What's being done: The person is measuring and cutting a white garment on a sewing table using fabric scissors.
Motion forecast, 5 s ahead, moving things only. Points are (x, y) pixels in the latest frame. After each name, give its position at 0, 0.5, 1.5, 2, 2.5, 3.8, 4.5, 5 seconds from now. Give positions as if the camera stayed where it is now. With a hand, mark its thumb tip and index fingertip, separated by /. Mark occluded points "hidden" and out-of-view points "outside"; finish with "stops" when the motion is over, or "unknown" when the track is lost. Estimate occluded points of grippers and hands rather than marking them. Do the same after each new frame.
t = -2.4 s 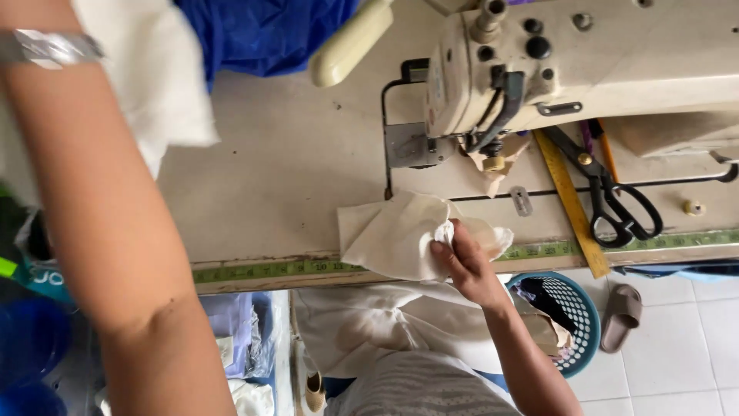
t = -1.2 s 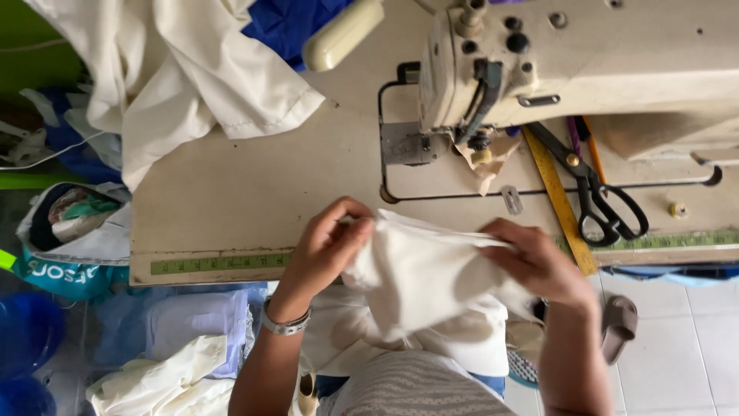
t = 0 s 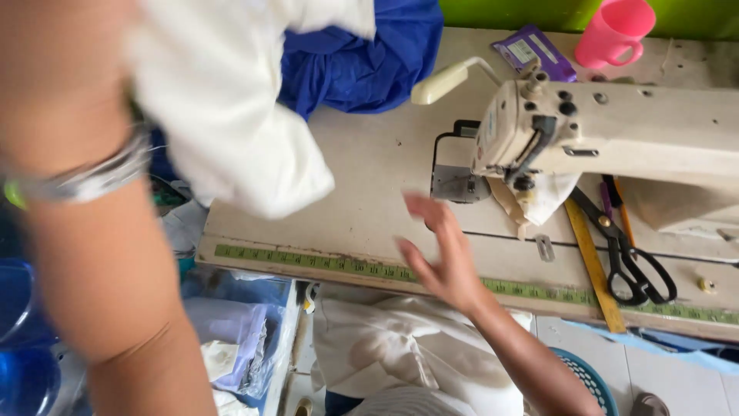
white collared shirt with round logo: hidden (338, 295) (426, 280) (423, 281) (435, 272) (438, 274) (449, 274) (445, 277)
right hand: (405, 241)/(416, 204) (512, 338)/(517, 297) (494, 285)/(500, 260) (510, 276)/(509, 263) (529, 268)/(531, 258) (514, 281)/(512, 269) (469, 212)/(486, 192) (552, 260)/(554, 252)

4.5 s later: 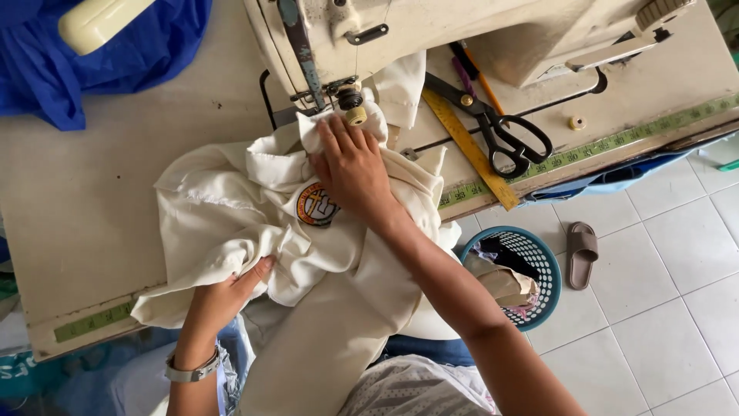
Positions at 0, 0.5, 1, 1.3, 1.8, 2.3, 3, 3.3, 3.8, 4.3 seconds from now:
white collared shirt with round logo: (318, 237) (319, 240) (307, 247) (287, 264) (258, 281) (278, 258) (289, 242) (288, 239) (281, 238) (281, 234)
metal razor blade: (410, 154) (428, 158) (420, 162) (418, 163) (424, 230) (332, 233) (291, 280) (284, 277) (278, 276) (277, 274)
left hand: (276, 257)/(266, 251) (272, 257)/(265, 249) (257, 266)/(249, 248) (207, 276)/(198, 263) (190, 330)/(193, 315) (229, 278)/(232, 275) (270, 272)/(257, 277) (253, 273)/(248, 276) (258, 271)/(247, 279) (254, 269)/(245, 274)
right hand: (316, 155)/(322, 122) (426, 166)/(426, 155) (412, 167)/(417, 153) (407, 163)/(416, 153) (403, 219)/(411, 211) (339, 230)/(345, 225) (293, 275)/(295, 281) (281, 275)/(290, 287) (277, 275)/(283, 288) (274, 274)/(282, 284)

